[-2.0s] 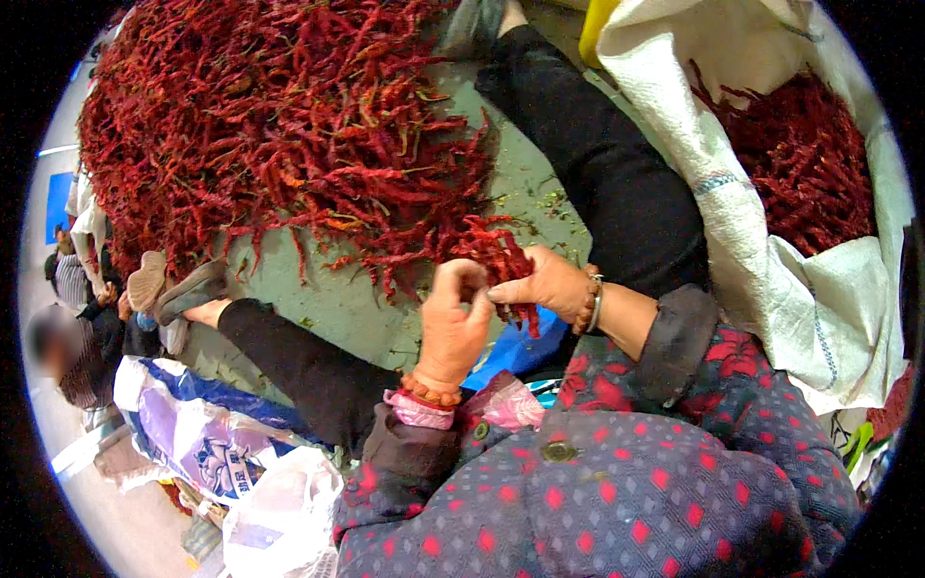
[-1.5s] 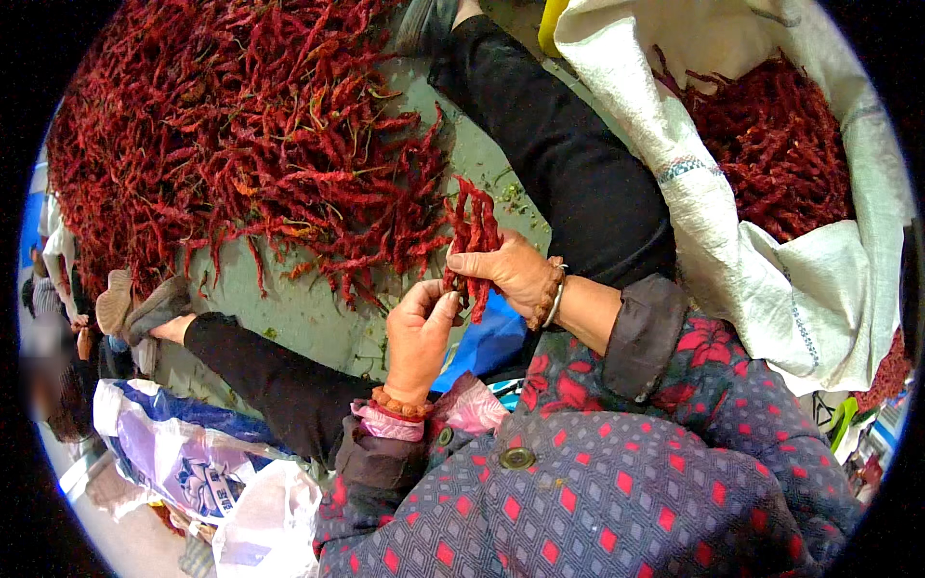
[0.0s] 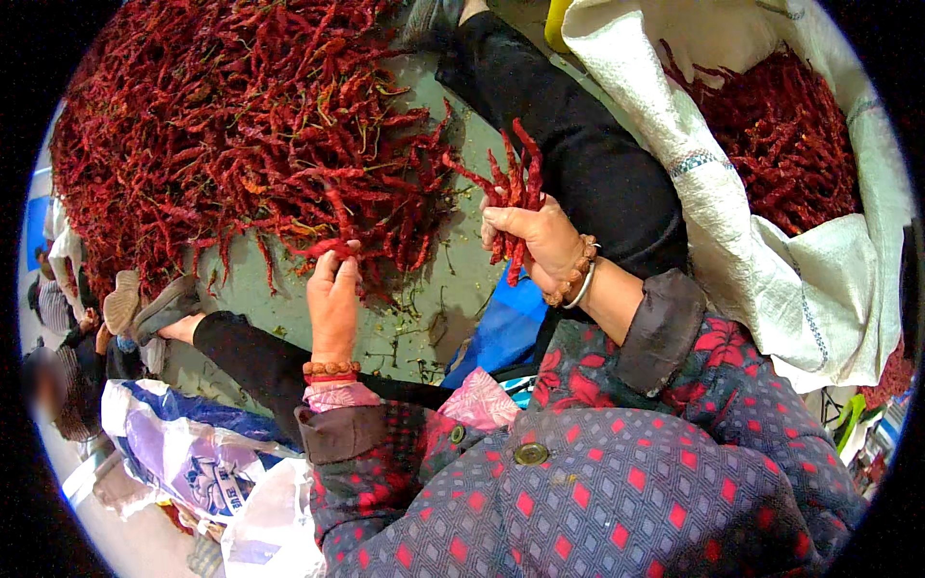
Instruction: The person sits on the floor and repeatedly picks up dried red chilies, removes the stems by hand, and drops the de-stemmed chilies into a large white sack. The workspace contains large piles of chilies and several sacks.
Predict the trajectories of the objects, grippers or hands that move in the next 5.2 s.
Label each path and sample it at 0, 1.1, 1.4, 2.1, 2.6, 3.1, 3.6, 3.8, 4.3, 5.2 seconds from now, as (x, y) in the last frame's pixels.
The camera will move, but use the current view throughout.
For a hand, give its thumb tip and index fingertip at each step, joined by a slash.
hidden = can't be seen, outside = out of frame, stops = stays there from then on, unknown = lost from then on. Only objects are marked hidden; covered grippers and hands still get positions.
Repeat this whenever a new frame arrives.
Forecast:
bunch of dried red chilies: (513, 191) (490, 208) (477, 231) (486, 220) (490, 221) (506, 204) (498, 220) (509, 198) (494, 208) (501, 209)
long dried red chili: (327, 249) (377, 248) (431, 235) (453, 225) (461, 230) hidden hidden hidden hidden hidden
left hand: (353, 259)/(356, 248) (392, 268)/(405, 253) (438, 264)/(431, 236) (447, 270)/(454, 263) (450, 277)/(458, 271) (418, 288)/(421, 281) (462, 269)/(454, 284) (428, 288)/(427, 301) (464, 277)/(459, 269) (478, 294)/(467, 302)
right hand: (491, 210)/(487, 207) (470, 228)/(469, 218) (464, 258)/(454, 250) (474, 244)/(462, 234) (476, 251)/(463, 243) (493, 215)/(479, 216) (481, 235)/(476, 228) (493, 205)/(486, 196) (479, 227)/(474, 221) (483, 230)/(479, 226)

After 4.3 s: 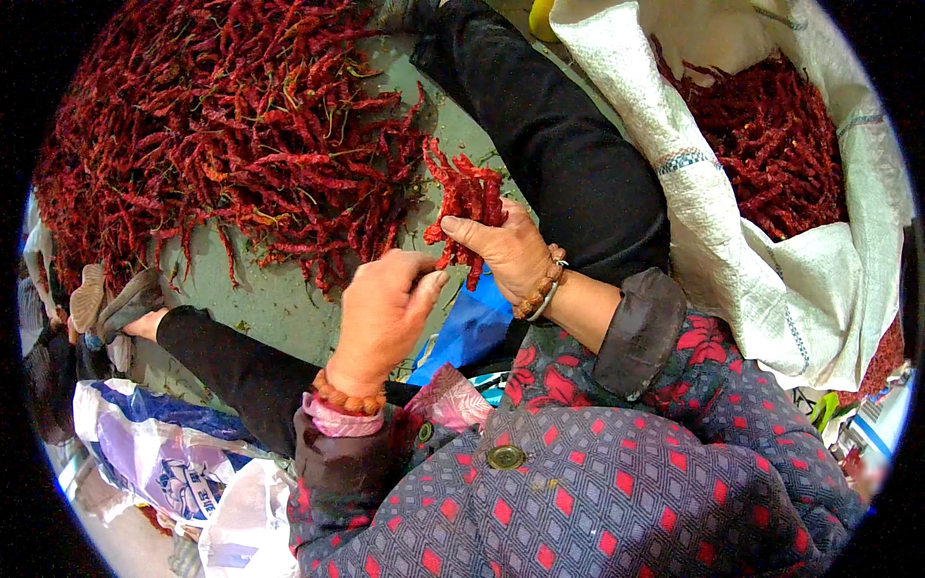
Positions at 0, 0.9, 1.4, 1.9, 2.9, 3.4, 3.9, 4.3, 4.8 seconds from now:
bunch of dried red chilies: (465, 199) (472, 200) (414, 232) hidden hidden hidden hidden hidden hidden
small handful of dried red chilies: hidden hidden hidden hidden hidden (441, 320) (433, 305) (425, 309) (427, 309)
left hand: (431, 273)/(427, 264) (446, 289)/(435, 298) (397, 338)/(399, 330) (359, 348)/(352, 338) (326, 287)/(318, 288) (429, 312)/(429, 312) (419, 298)/(417, 306) (406, 299)/(407, 313) (393, 336)/(397, 332)
right hand: (448, 220)/(443, 212) (452, 222)/(449, 218) (417, 287)/(405, 264) (866, 213)/(886, 177) (453, 283)/(452, 281) (435, 308)/(428, 297) (438, 318)/(445, 317) (435, 319)/(431, 308) (435, 321)/(431, 310)

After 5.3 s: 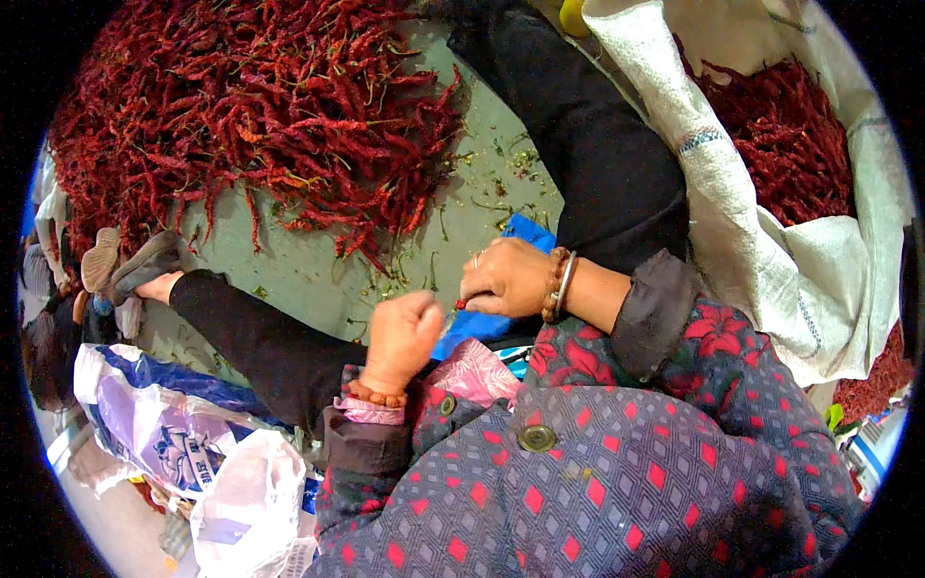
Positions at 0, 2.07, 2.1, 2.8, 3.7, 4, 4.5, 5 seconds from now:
small handful of dried red chilies: (461, 303) (485, 235) (485, 233) (473, 266) (476, 255) (473, 267) (475, 281) (477, 274)
wrinkled dried red chili: hidden (304, 240) (299, 242) (449, 263) hidden hidden hidden hidden
left hand: (436, 304)/(427, 324) (289, 250)/(291, 236) (284, 253)/(287, 238) (429, 254)/(434, 247) (409, 277)/(409, 272) (442, 285)/(446, 273) (451, 298)/(455, 285) (380, 307)/(391, 309)
right hand: (472, 308)/(467, 297) (463, 251)/(467, 246) (464, 248)/(466, 244) (459, 285)/(455, 275) (459, 271)/(460, 271) (464, 288)/(467, 279) (469, 301)/(482, 293) (467, 294)/(472, 300)

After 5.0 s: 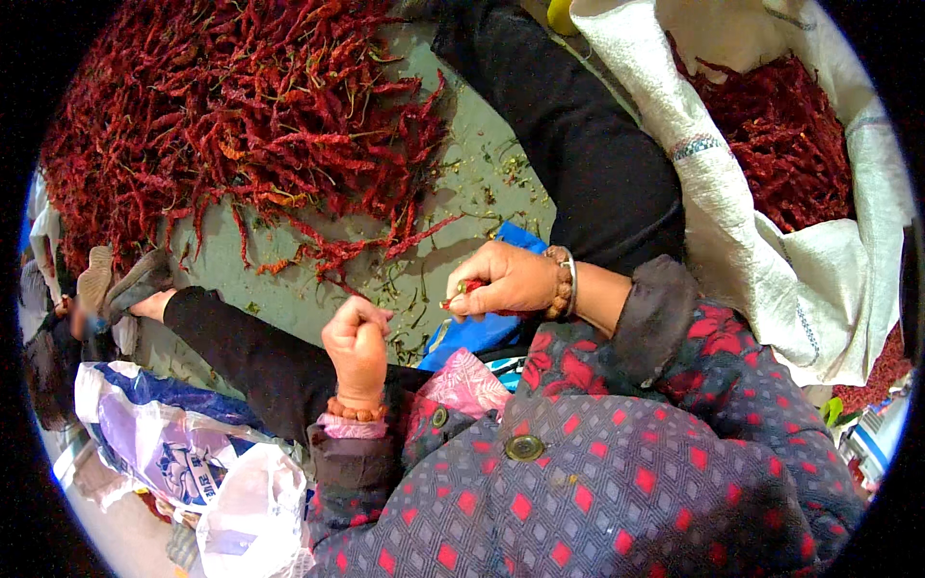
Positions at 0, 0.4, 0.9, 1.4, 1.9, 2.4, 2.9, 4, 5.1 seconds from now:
small handful of dried red chilies: (467, 289) (464, 293) (454, 307) (465, 301) (466, 324) (466, 314) (467, 307) (467, 308) (473, 272)
left hand: (372, 323)/(382, 325) (435, 313)/(434, 314) (430, 299)/(437, 320) (412, 314)/(416, 311) (440, 329)/(442, 329) (415, 338)/(424, 341) (453, 316)/(450, 305) (456, 316)/(451, 311) (353, 296)/(351, 286)
right hand: (456, 311)/(463, 315) (459, 315)/(458, 300) (456, 323)/(460, 308) (458, 319)/(462, 305) (471, 325)/(469, 317) (462, 335)/(458, 322) (466, 323)/(461, 315) (469, 323)/(469, 316) (458, 299)/(473, 279)

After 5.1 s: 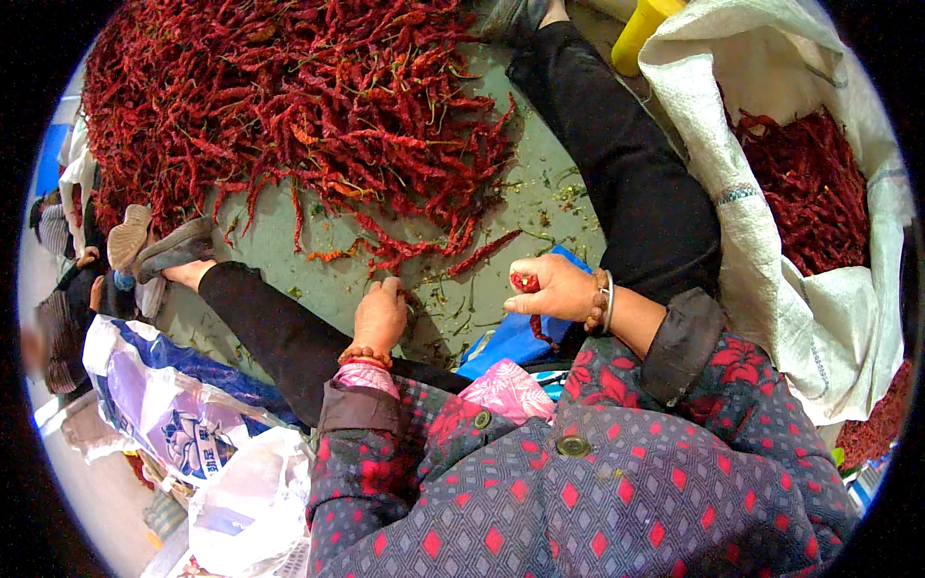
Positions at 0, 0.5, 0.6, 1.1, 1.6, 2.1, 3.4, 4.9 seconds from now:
small handful of dried red chilies: (526, 286) (533, 277) (533, 277) (535, 280) (555, 269) (577, 282) (531, 343) hidden
thin dried red chili: hidden (435, 311) (470, 306) hidden hidden hidden hidden hidden
left hand: (398, 295)/(397, 285) (436, 320)/(424, 311) (469, 318)/(456, 308) (352, 261)/(344, 258) (326, 265)/(318, 262) (321, 262)/(314, 258) (396, 380)/(394, 391) (348, 260)/(336, 259)
right hand: (510, 310)/(525, 293) (509, 296)/(504, 292) (511, 296)/(502, 290) (519, 274)/(517, 275) (534, 265)/(544, 269) (555, 272)/(564, 281) (518, 360)/(521, 344) (564, 372)/(566, 364)

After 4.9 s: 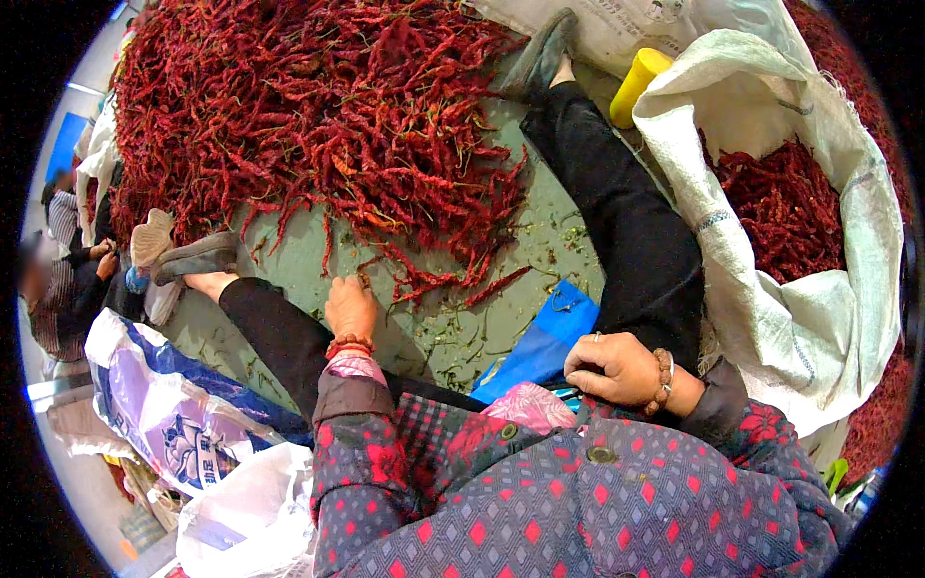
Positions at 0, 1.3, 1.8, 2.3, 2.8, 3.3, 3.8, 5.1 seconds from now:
curved dried red chili: hidden hidden hidden hidden hidden hidden (406, 245) (528, 325)
left hand: (368, 289)/(357, 287) (528, 385)/(536, 384) (527, 371)/(522, 350) (237, 489)/(230, 479) (403, 306)/(400, 303) (458, 279)/(456, 275) (407, 246)/(411, 238) (524, 322)/(522, 323)
right hand: (574, 379)/(575, 373) (544, 335)/(538, 339) (544, 379)/(530, 363) (599, 351)/(591, 341) (557, 330)/(551, 326) (552, 315)/(544, 318) (549, 300)/(540, 302) (539, 335)/(535, 329)

